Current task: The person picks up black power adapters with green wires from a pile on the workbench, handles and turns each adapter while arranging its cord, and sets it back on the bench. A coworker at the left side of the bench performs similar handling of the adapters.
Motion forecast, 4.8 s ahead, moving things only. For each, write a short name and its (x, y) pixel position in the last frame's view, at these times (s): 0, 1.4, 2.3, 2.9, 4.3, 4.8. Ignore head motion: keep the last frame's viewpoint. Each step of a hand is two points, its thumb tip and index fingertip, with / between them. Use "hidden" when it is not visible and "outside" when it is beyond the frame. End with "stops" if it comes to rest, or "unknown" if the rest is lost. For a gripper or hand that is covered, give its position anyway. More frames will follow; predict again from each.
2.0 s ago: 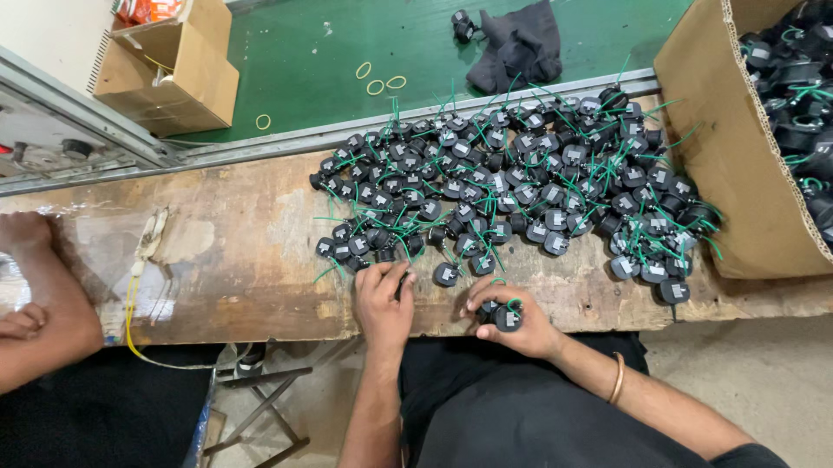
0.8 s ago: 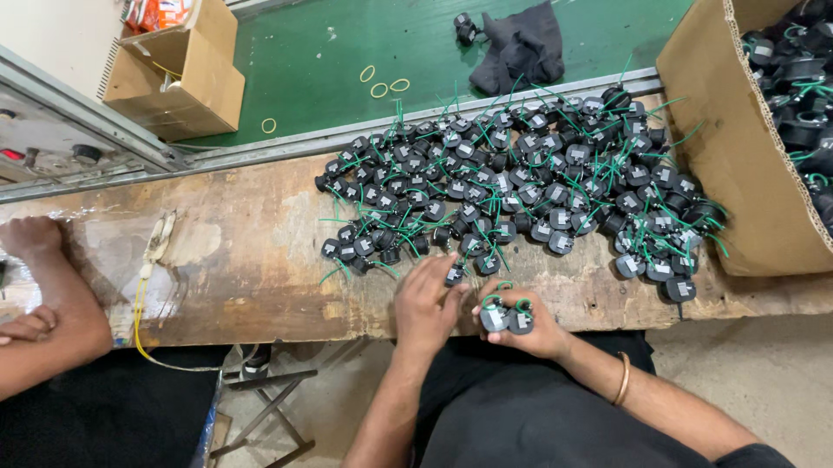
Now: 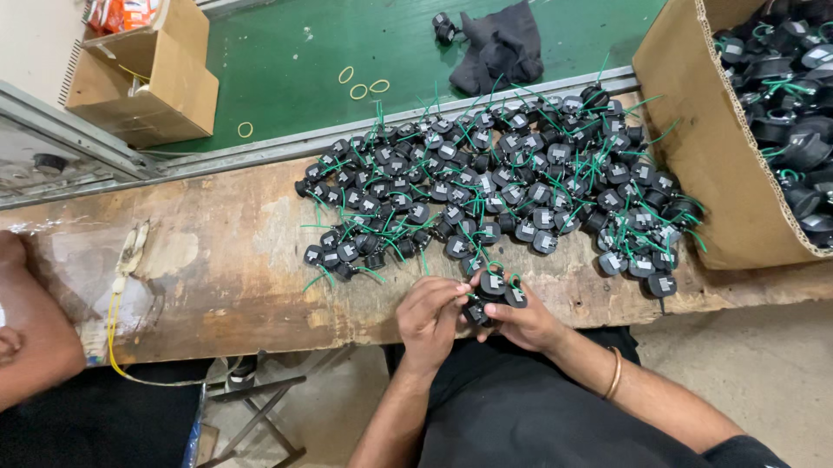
bunch of black adapters with green wires: (502, 289) (495, 312) hidden hidden hidden hidden
black adapter with green wire: (475, 312) (466, 330) hidden hidden hidden hidden
black adapter with green wire: (342, 270) (342, 270) (342, 270) (339, 276) (463, 301) (463, 321)
left hand: (467, 295)/(464, 290) (459, 326)/(450, 325) (366, 309)/(357, 300) (326, 297)/(328, 275) (444, 288)/(435, 270) (460, 316)/(440, 315)
right hand: (489, 309)/(475, 283) (477, 335)/(467, 312) outside (561, 299)/(561, 282) (462, 323)/(450, 280) (459, 337)/(451, 307)

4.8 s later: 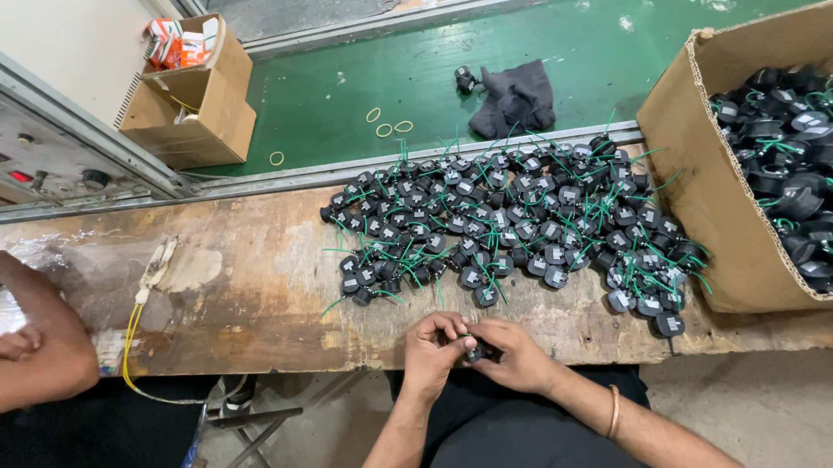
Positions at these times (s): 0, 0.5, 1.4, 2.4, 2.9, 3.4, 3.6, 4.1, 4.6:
black adapter with green wire: (475, 350) (488, 344) (490, 332) (484, 350) (492, 334) (492, 326) (492, 323) hidden hidden
black adapter with green wire: (363, 295) (363, 295) (316, 312) (483, 350) (492, 336) (494, 325) (494, 321) hidden hidden
black adapter with green wire: hidden hidden (372, 298) (372, 298) (358, 302) (372, 307) (398, 314) (509, 345) (496, 356)
left hand: (474, 343)/(454, 340) (346, 319)/(334, 307) (334, 299)/(328, 298) (445, 338)/(434, 330) (357, 308)/(347, 296) (367, 301)/(358, 286) (378, 314)/(382, 292) (476, 340)/(480, 327) (490, 350)/(473, 343)
right hand: (472, 364)/(465, 333) (470, 358)/(476, 333) (480, 343)/(469, 310) (476, 362)/(473, 343) (480, 342)/(468, 329) (478, 344)/(472, 315) (480, 349)/(472, 310) (477, 353)/(478, 332) (480, 354)/(481, 334)

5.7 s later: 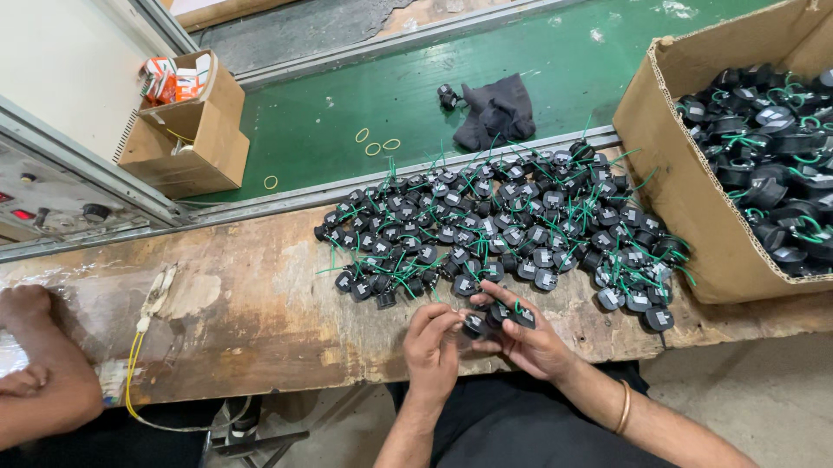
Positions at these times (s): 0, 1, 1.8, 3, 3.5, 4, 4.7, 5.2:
black adapter with green wire: (521, 316) hidden (652, 308) hidden hidden hidden hidden hidden
black adapter with green wire: (498, 313) hidden (662, 305) hidden hidden hidden hidden hidden
black adapter with green wire: (475, 325) (495, 350) (690, 327) hidden hidden hidden hidden hidden
black adapter with green wire: (345, 281) (345, 281) (345, 281) (525, 375) (512, 370) (550, 339) hidden hidden
black adapter with green wire: hidden hidden hidden (364, 289) (364, 289) (364, 289) (363, 309) (350, 327)
left hand: (458, 321)/(458, 316) (471, 329)/(461, 330) (376, 314)/(355, 293) (515, 353)/(520, 342) (507, 355)/(491, 354) (463, 361)/(452, 354) (372, 314)/(353, 305) (354, 325)/(351, 314)
right hand: (507, 322)/(481, 284) (473, 356)/(469, 330) (636, 333)/(643, 292) (502, 402)/(515, 386) (504, 377)/(508, 353) (554, 356)/(540, 334) (466, 362)/(457, 349) (467, 349)/(458, 315)

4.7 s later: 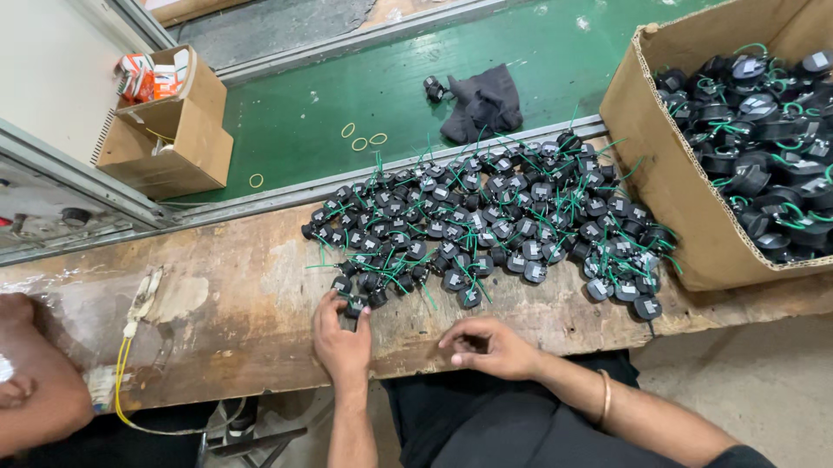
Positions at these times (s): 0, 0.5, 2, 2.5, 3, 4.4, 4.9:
black adapter with green wire: (353, 307) (340, 326) (471, 334) (473, 328) (482, 338) (475, 343) (472, 338)
black adapter with green wire: (341, 285) (341, 285) (341, 296) (343, 311) (463, 330) (489, 335) (477, 318)
black adapter with green wire: hidden hidden hidden (378, 294) (378, 294) (394, 299) (398, 342)
black adapter with green wire: hidden hidden hidden hidden (371, 279) (371, 279) (384, 318)
left hand: (362, 312)/(342, 303) (344, 324)/(340, 313) (344, 302)/(341, 293) (335, 311)/(342, 307) (452, 330)/(453, 320) (394, 311)/(394, 294) (392, 324)/(388, 315)
right hand: (457, 358)/(447, 345) (458, 344)/(448, 310) (459, 349)/(448, 323) (459, 343)/(449, 317) (460, 352)/(453, 325) (462, 351)/(452, 344) (458, 360)/(449, 317)

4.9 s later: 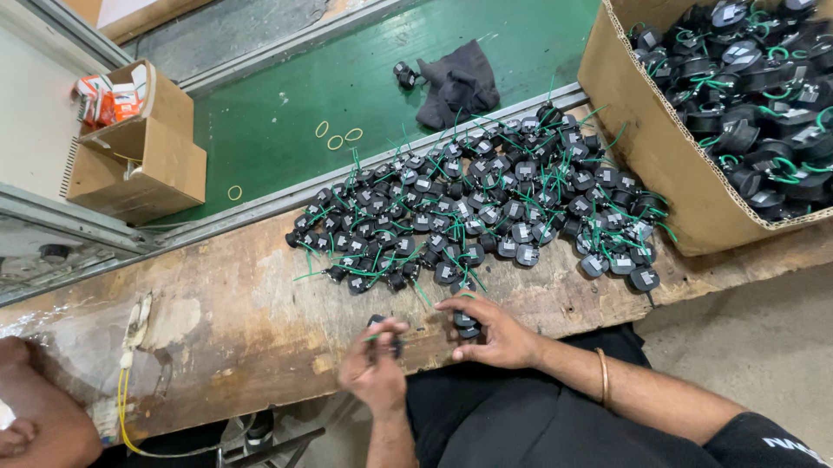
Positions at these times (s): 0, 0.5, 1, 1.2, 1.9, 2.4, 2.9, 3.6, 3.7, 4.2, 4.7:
black adapter with green wire: (393, 346) (454, 339) (475, 325) (488, 322) (487, 332) (476, 351) (499, 312) (504, 309) (504, 306) (495, 313) (492, 328)
black adapter with green wire: (376, 322) (377, 329) (372, 326) (377, 328) (461, 333) (458, 348) (480, 303) (480, 295) (479, 294) (475, 302) (473, 315)
black adapter with green wire: hidden (357, 284) (357, 284) (357, 284) (357, 284) (357, 284) (360, 301) (364, 325) (376, 324) (462, 331) (457, 340)
left hand: (385, 328)/(380, 320) (451, 338)/(435, 338) (362, 353)/(358, 336) (383, 363)/(387, 340) (439, 313)/(437, 304) (448, 340)/(430, 337) (383, 302)/(353, 282) (371, 322)/(365, 315) (376, 326)/(371, 322) (439, 319)/(435, 312) (444, 327)/(427, 328)
right hand: (456, 356)/(443, 314) (454, 356)/(446, 329) (460, 350)/(463, 327) (462, 347)/(474, 329) (464, 356)/(451, 324) (455, 375)/(447, 344) (487, 323)/(467, 298) (489, 320)/(467, 292) (489, 319)/(466, 291) (475, 330)/(458, 302) (468, 351)/(455, 318)

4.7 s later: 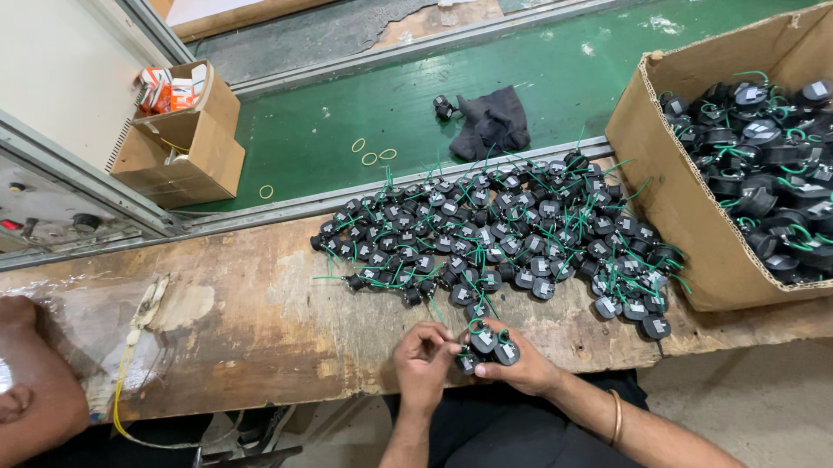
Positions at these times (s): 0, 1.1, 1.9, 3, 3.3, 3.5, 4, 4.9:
black adapter with green wire: (506, 351) (522, 318) (521, 318) (518, 344) (523, 333) (520, 344) (578, 364) hidden
black adapter with green wire: (484, 339) (513, 312) (513, 310) (503, 326) (509, 315) (506, 325) (555, 345) hidden
black adapter with green wire: (467, 360) (497, 334) (495, 330) (473, 332) (481, 321) (476, 331) (530, 352) hidden
black adapter with green wire: hidden (378, 307) (338, 317) (480, 355) (482, 343) (480, 356) (534, 370) hidden
left hand: (458, 344)/(442, 343) (383, 310)/(380, 299) (323, 311)/(311, 302) (468, 351)/(462, 346) (461, 347)/(461, 336) (474, 348)/(458, 344) (356, 340)/(353, 342) (373, 326)/(364, 320)
right hand: (480, 371)/(470, 338) (517, 327)/(492, 304) (515, 328)/(493, 301) (490, 358)/(487, 323) (497, 345)/(493, 310) (493, 357)/(491, 322) (541, 378)/(535, 340) (738, 55)/(754, 51)

